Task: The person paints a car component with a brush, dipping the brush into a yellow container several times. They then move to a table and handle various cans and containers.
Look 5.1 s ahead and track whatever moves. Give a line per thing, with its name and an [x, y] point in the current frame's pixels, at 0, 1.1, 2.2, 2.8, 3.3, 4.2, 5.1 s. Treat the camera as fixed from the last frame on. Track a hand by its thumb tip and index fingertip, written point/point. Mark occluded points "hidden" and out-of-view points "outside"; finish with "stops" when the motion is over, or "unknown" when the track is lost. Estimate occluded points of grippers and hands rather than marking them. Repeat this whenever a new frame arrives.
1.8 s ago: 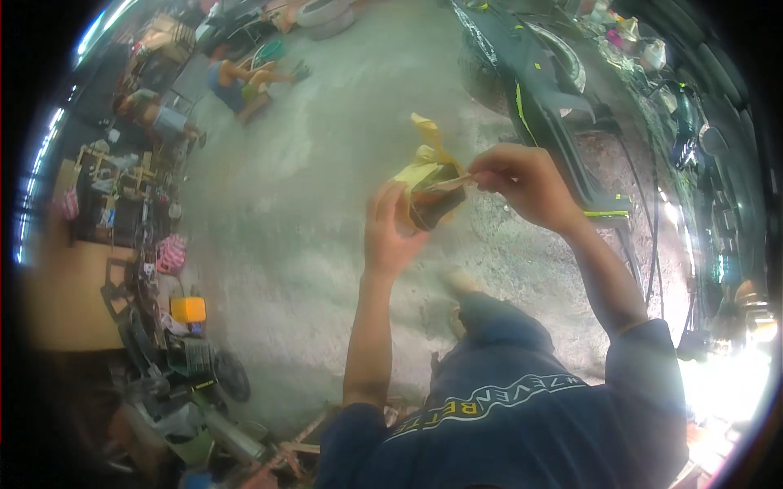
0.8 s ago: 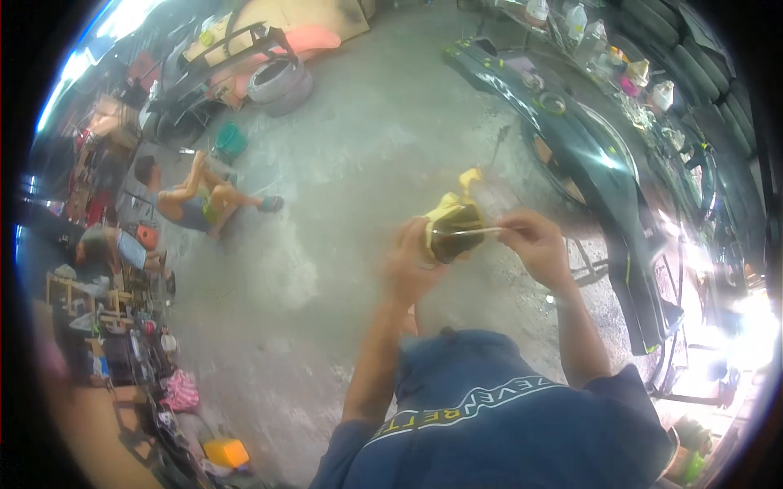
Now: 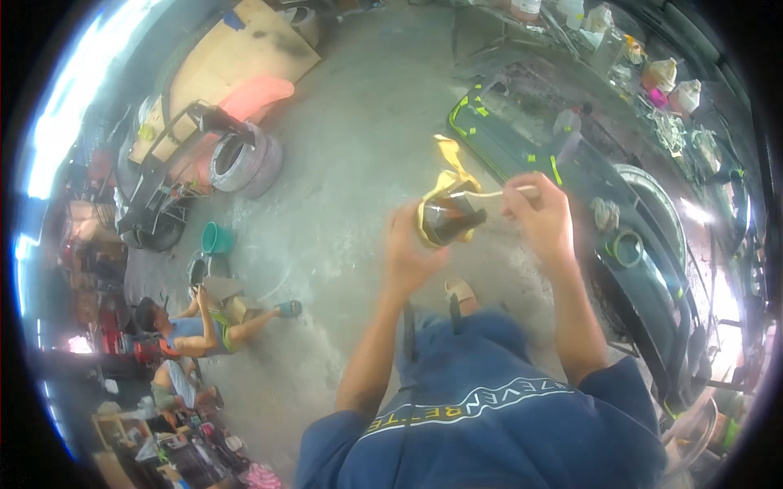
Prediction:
yellow tape-wrapped container: [448, 213] [455, 46] [481, 108] [484, 111] [479, 104] [466, 96] [468, 89]
paintbrush with orange bristles: [487, 193] [477, 36] [518, 109] [519, 105] [537, 112] [530, 109] [533, 117]
left hand: [446, 244]/[423, 200] [449, 55]/[448, 40] [476, 110]/[476, 103] [476, 112]/[477, 103] [474, 105]/[472, 96] [463, 97]/[457, 93] [464, 91]/[459, 84]
right hand: [508, 190]/[509, 189] [497, 30]/[495, 34] [531, 105]/[531, 107] [532, 104]/[533, 106] [550, 105]/[551, 110] [544, 101]/[543, 105] [544, 109]/[545, 111]

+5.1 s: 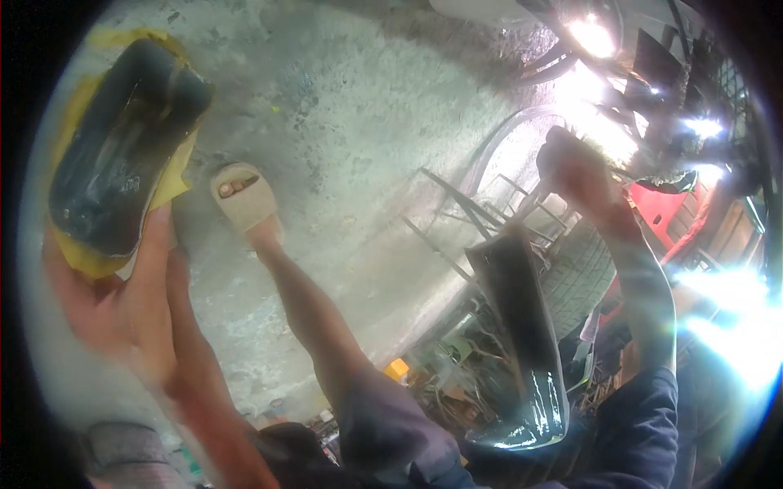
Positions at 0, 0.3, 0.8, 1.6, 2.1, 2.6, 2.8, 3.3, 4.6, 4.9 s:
yellow tape-wrapped container: [128, 153] [44, 288] hidden hidden hidden hidden hidden hidden hidden hidden
paintbrush with orange bristles: [529, 208] [561, 194] [560, 229] [547, 311] [658, 421] [626, 431] [642, 410] [660, 348] [654, 324] [681, 302]
right hand: [558, 148]/[553, 143] [594, 185]/[595, 187] [573, 246]/[588, 235] [551, 333]/[557, 331] [642, 432]/[642, 432] [612, 441]/[613, 441] [630, 419]/[629, 419] [652, 357]/[652, 353] [651, 336]/[653, 328] [677, 317]/[678, 308]

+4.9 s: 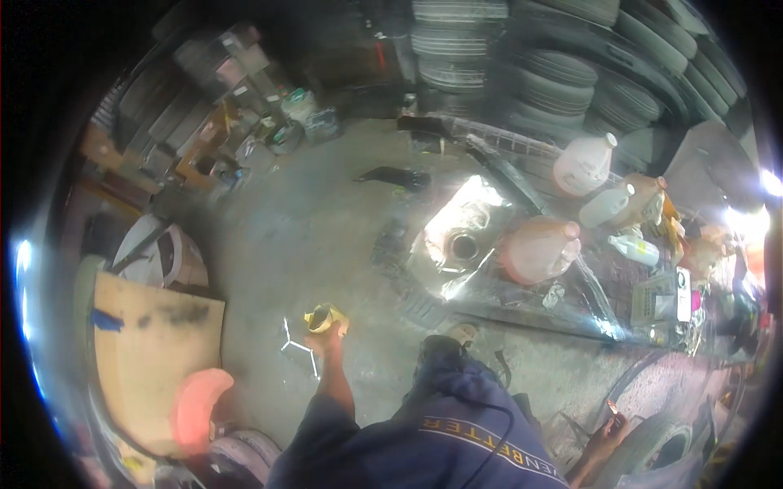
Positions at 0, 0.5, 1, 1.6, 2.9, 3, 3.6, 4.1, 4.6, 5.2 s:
yellow tape-wrapped container: [324, 322] [298, 384] [311, 459] [274, 445] [284, 455] [282, 444] [223, 378] [211, 306] [209, 244] [277, 93]
paintbrush with orange bristles: [613, 408] hidden hidden [513, 427] [494, 447] [476, 427] [353, 319] [296, 203] [320, 160] [366, 199]
left hand: [336, 320]/[321, 322] [309, 391]/[305, 395] [321, 449]/[311, 458] [283, 441]/[276, 441] [288, 451]/[278, 456] [285, 438]/[278, 444] [232, 376]/[228, 376] [226, 323]/[216, 328] [222, 234]/[210, 234] [278, 105]/[268, 93]

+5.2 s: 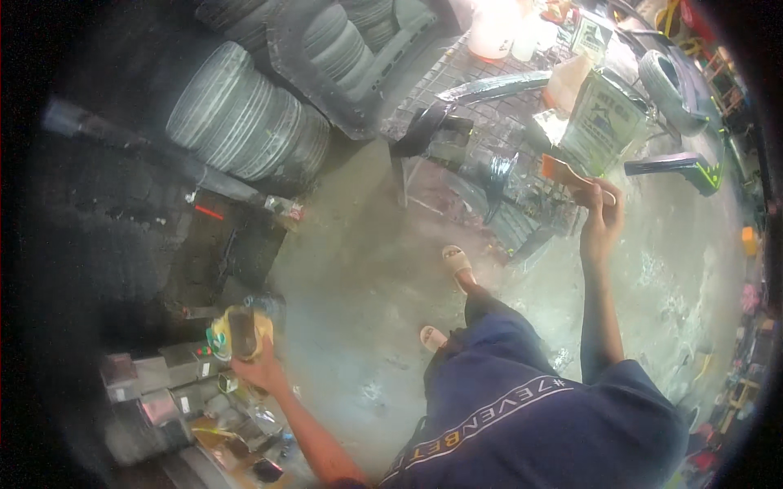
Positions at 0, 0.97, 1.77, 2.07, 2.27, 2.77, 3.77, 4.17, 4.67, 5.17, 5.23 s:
yellow tape-wrapped container: [242, 334] [442, 100] [452, 97] [446, 98] [451, 97] [448, 103] [421, 69] [421, 74] [450, 79] stops
paintbrush with orange bristles: [573, 178] [464, 115] [471, 117] [487, 113] [481, 116] [478, 120] [488, 135] [493, 120] [481, 101] [464, 117] [466, 121]
left hand: [264, 337]/[235, 348] [421, 126]/[452, 90] [429, 113]/[462, 88] [424, 110]/[457, 89] [431, 111]/[462, 91] [432, 118]/[462, 97] [397, 78]/[436, 54] [396, 82]/[435, 60] [439, 89]/[463, 71] stops
right hand: [596, 187]/[592, 179] [483, 142]/[477, 121] [482, 146]/[481, 123] [500, 130]/[499, 121] [488, 119]/[481, 114] [485, 126]/[484, 126] [510, 135]/[507, 140] [514, 120]/[510, 124] [500, 116]/[496, 104] [493, 136]/[480, 117] [495, 140]/[481, 123]

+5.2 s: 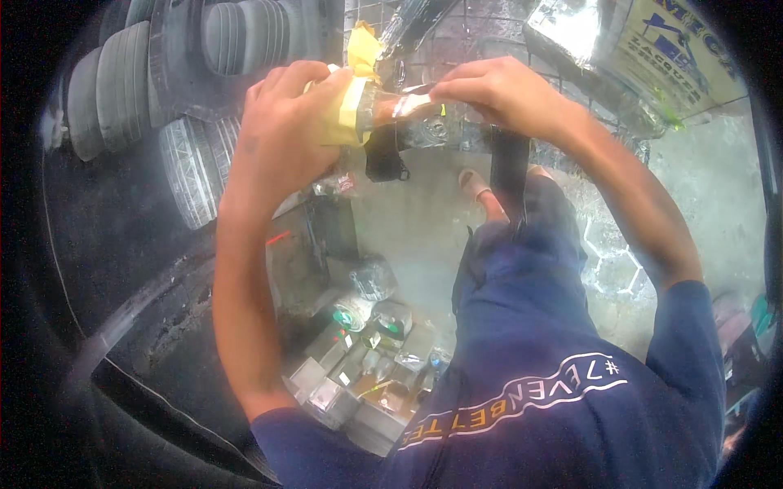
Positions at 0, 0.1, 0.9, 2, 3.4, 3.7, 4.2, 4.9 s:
yellow tape-wrapped container: [346, 106] [349, 104] [358, 107] [286, 354] hidden hidden hidden hidden
paintbrush with orange bristles: [412, 105] [421, 105] [421, 94] [485, 75] hidden hidden hidden hidden
left hand: [335, 125]/[355, 75] [332, 124]/[352, 74] [350, 128]/[371, 71] [346, 278]/[279, 259] unknown
right hand: [474, 102]/[435, 93] [482, 104]/[444, 94] [490, 102]/[449, 84] [559, 89]/[540, 72] unknown

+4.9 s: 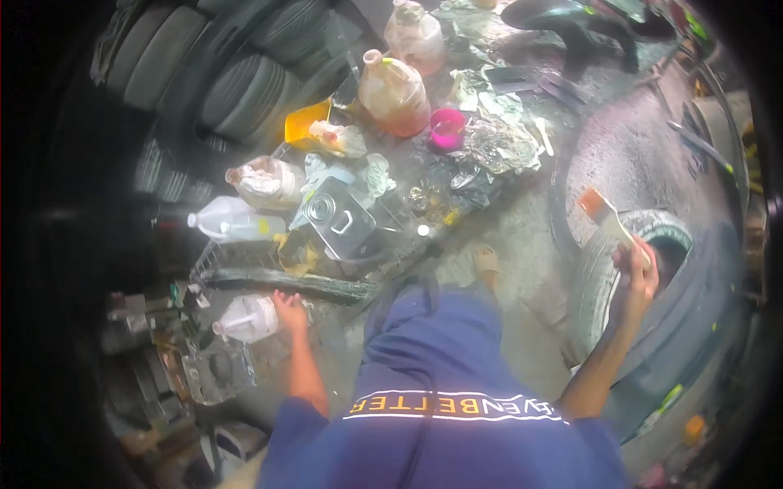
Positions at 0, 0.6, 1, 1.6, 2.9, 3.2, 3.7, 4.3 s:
paintbrush with orange bristles: [608, 220] [489, 84] [456, 103] [449, 113] hidden hidden [445, 88] [445, 88]
rectangular metal can with handle: [343, 222] [343, 222] [343, 222] [343, 222] [343, 222] [343, 222] [337, 225] [325, 176]
left hand: [292, 297]/[270, 293] [351, 358]/[350, 358] [396, 368]/[397, 370] [447, 371]/[447, 370] [471, 346]/[461, 350] [445, 288]/[400, 311] [367, 232]/[335, 261] [358, 215]/[295, 228]
right hand: [630, 246]/[627, 234] [501, 81]/[501, 80] [459, 96]/[455, 92] [446, 94]/[446, 94] [436, 103]/[442, 105] [449, 103]/[447, 103] [461, 111]/[449, 82] [457, 112]/[447, 93]

